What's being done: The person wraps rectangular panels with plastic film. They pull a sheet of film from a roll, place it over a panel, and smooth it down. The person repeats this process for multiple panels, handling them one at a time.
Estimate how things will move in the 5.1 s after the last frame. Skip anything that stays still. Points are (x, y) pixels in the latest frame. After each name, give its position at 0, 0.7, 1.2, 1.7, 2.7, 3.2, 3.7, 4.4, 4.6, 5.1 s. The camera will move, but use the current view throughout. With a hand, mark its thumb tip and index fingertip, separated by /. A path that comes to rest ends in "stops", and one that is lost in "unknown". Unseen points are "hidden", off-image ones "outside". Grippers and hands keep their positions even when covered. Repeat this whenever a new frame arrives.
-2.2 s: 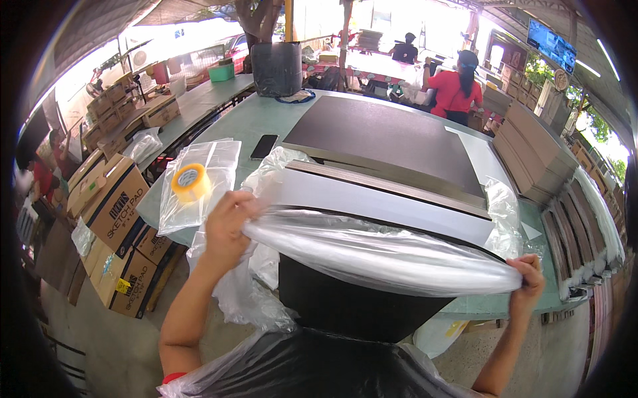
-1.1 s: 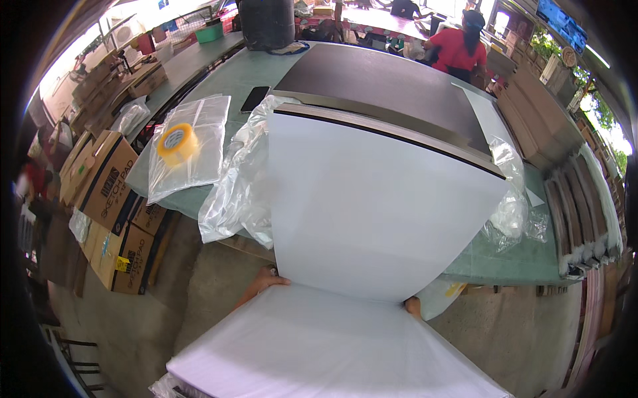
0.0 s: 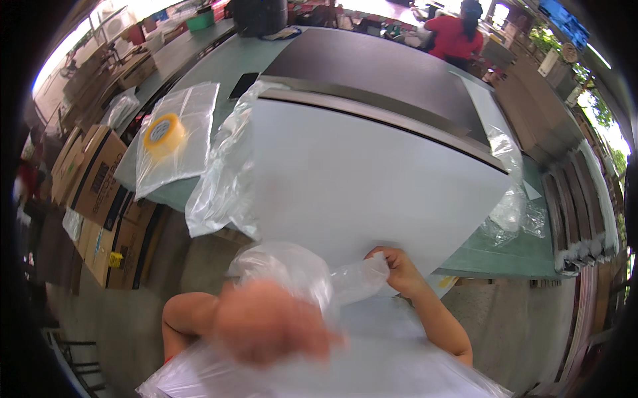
clear plastic sleeve: (304, 274) (324, 289) (349, 281) (353, 272) (283, 242) (404, 278) (395, 312) (384, 283) (402, 267) (348, 247)
left hand: (319, 321)/(338, 313) (359, 295)/(356, 273) (338, 272)/(333, 260) (334, 246)/(328, 234) (206, 201)/(204, 195) (368, 274)/(372, 253) (280, 302)/(299, 309) (271, 280)/(276, 269) (269, 314)/(270, 302) (242, 233)/(242, 229)
right hand: (363, 276)/(362, 270) (388, 258)/(376, 251) (375, 293)/(365, 283) (376, 282)/(377, 277) (422, 249)/(415, 265) (399, 259)/(396, 229) (399, 346)/(382, 344) (462, 279)/(469, 268) (483, 254)/(489, 246) (457, 295)/(455, 286)

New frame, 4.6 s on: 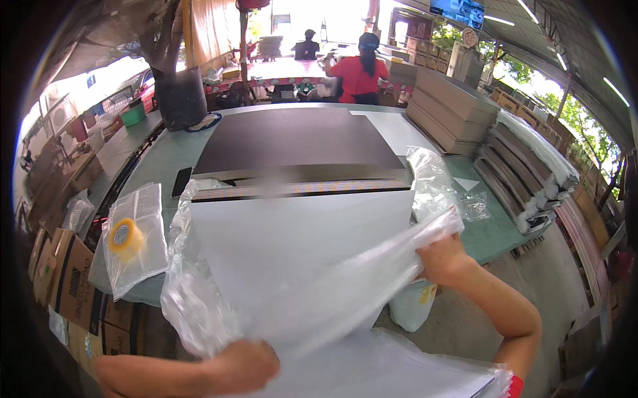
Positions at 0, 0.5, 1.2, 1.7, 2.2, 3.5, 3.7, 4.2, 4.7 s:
black and white panel: (299, 254) (299, 254) (299, 254) (296, 280) (333, 349) (318, 375) stops
clear plastic sleeve: (324, 294) (282, 291) (244, 295) (268, 257) (330, 348) (318, 375) stops
clear plastic sleeve: hidden hidden hidden hidden hidden (302, 322) (293, 314) (310, 319) (298, 340)
left hand: (251, 362)/(250, 354) (213, 305)/(213, 302) (159, 266)/(158, 252) (178, 258)/(178, 231) (250, 344)/(251, 344) (305, 306)/(304, 302) (277, 303)/(276, 287) (300, 324)/(291, 295) (326, 329)/(311, 317)
right hand: (422, 262)/(426, 254) (412, 304)/(407, 298) (410, 256)/(398, 230) (456, 240)/(448, 229) (385, 326)/(382, 326) (314, 329)/(307, 309) (339, 342)/(325, 324) (344, 302)/(337, 297) (312, 324)/(321, 323)

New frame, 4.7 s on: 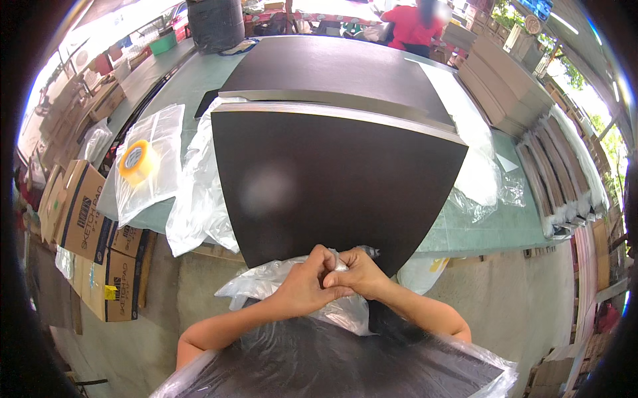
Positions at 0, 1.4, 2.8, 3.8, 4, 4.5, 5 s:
clear plastic sleeve: (309, 294) (324, 258) (353, 261) (342, 259) (283, 231) (355, 289) (356, 294)
left hand: (343, 287)/(329, 269) (253, 238)/(250, 237) (246, 296)/(247, 292) (238, 308)/(234, 301) (198, 252)/(201, 245) (300, 351)/(313, 338) (303, 330)/(313, 320)
right hand: (329, 278)/(337, 278) (426, 229)/(418, 259) (443, 280)/(439, 272) (481, 202)/(484, 195) (463, 199)/(471, 183) (369, 259)/(371, 212) (390, 271)/(378, 269)

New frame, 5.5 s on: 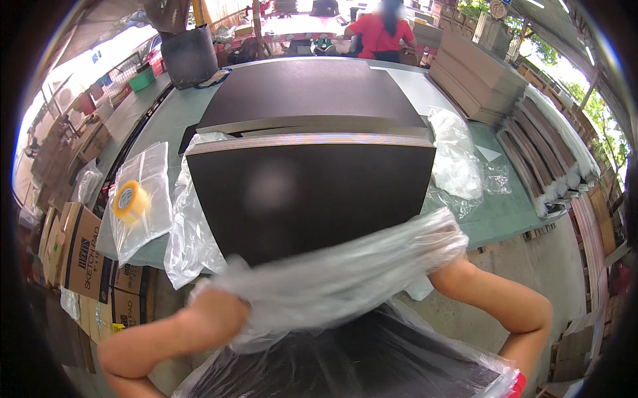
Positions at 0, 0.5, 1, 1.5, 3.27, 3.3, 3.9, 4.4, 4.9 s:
black and white panel: (311, 204) (311, 204) (311, 204) (307, 236) (325, 362) (324, 362) (332, 343) (328, 344) (320, 342)
clear plastic sleeve: (334, 279) (338, 277) (324, 282) (245, 206) (324, 362) (323, 362) (332, 343) (328, 344) (320, 342)
clear plastic sleeve: hidden hidden hidden hidden hidden hidden (230, 313) (212, 301) (299, 283)
left hand: (229, 320)/(229, 317) (249, 330)/(252, 324) (241, 327)/(240, 321) (179, 192)/(189, 152) (255, 302)/(252, 298) (255, 304)/(252, 300) (234, 298)/(229, 290) (273, 310)/(270, 308) (312, 279)/(306, 257)
right hand: (421, 257)/(414, 246) (422, 228)/(417, 225) (462, 183)/(460, 166) (449, 181)/(433, 143) (393, 302)/(392, 299) (392, 302)/(392, 299) (427, 267)/(426, 259) (367, 310)/(372, 301) (327, 289)/(323, 270)

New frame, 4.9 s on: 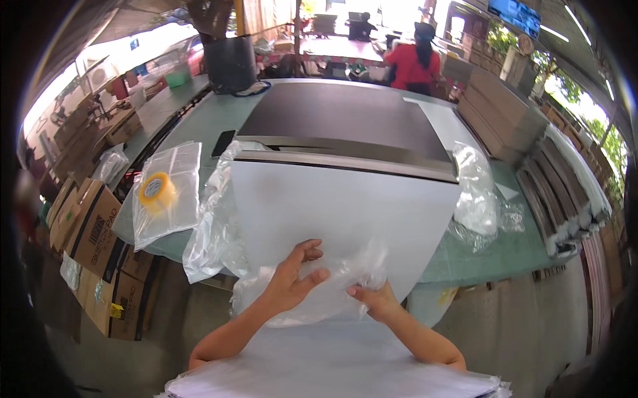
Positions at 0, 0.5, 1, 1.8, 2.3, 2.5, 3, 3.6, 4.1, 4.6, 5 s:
clear plastic sleeve: (319, 289) (320, 289) (328, 292) (317, 280) (324, 271) (299, 244) (316, 252) (361, 319) (379, 290) (342, 270) (293, 242)
left hand: (332, 285)/(329, 265) (293, 268)/(301, 258) (318, 286)/(316, 270) (168, 290)/(163, 281) (272, 255)/(265, 251) (254, 228)/(242, 213) (336, 273)/(331, 282) (312, 356)/(308, 357) (291, 320)/(290, 306) (242, 277)/(236, 272) (203, 231)/(201, 217)
right hand: (345, 297)/(342, 280) (359, 298)/(353, 288) (345, 286)/(342, 288) (409, 252)/(405, 252) (411, 239)/(409, 255) (381, 268)/(381, 269) (362, 280)/(350, 276) (404, 336)/(410, 329) (473, 258)/(466, 245) (440, 308)/(436, 297) (450, 248)/(447, 233)

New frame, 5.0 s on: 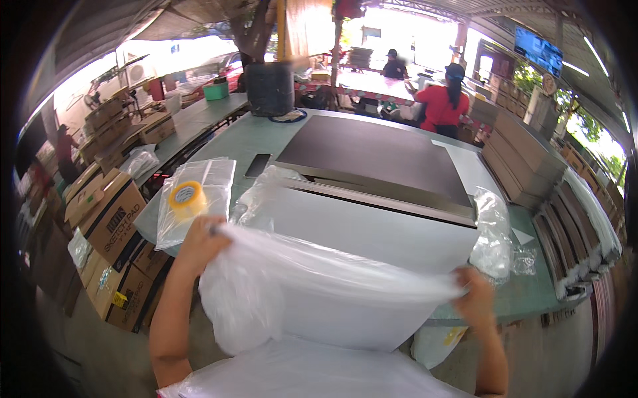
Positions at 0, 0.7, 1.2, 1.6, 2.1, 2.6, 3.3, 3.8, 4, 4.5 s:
black and white panel: (364, 264) (345, 295) (339, 390) (336, 378) (333, 368) (346, 377) stops
clear plastic sleeve: (319, 274) (346, 269) (339, 390) (336, 378) (333, 368) (346, 377) stops
clear plastic sleeve: hidden hidden hidden (246, 342) (247, 319) (343, 319) (343, 327) (345, 349) (348, 303) (328, 317)
left hand: (230, 253)/(229, 239) (240, 258)/(251, 238) (274, 335)/(273, 332) (267, 332)/(267, 329) (294, 341)/(292, 338) (337, 306)/(335, 293) (321, 306)/(314, 302) (347, 331)/(345, 330) (250, 327)/(252, 328) (279, 294)/(281, 286)
right hand: (460, 288)/(459, 273) (474, 287)/(472, 278) (405, 351)/(405, 351) (425, 331)/(423, 331) (377, 367)/(371, 357) (355, 314)/(347, 307) (371, 322)/(368, 325) (368, 311)/(363, 316) (442, 282)/(437, 284) (364, 306)/(361, 310)

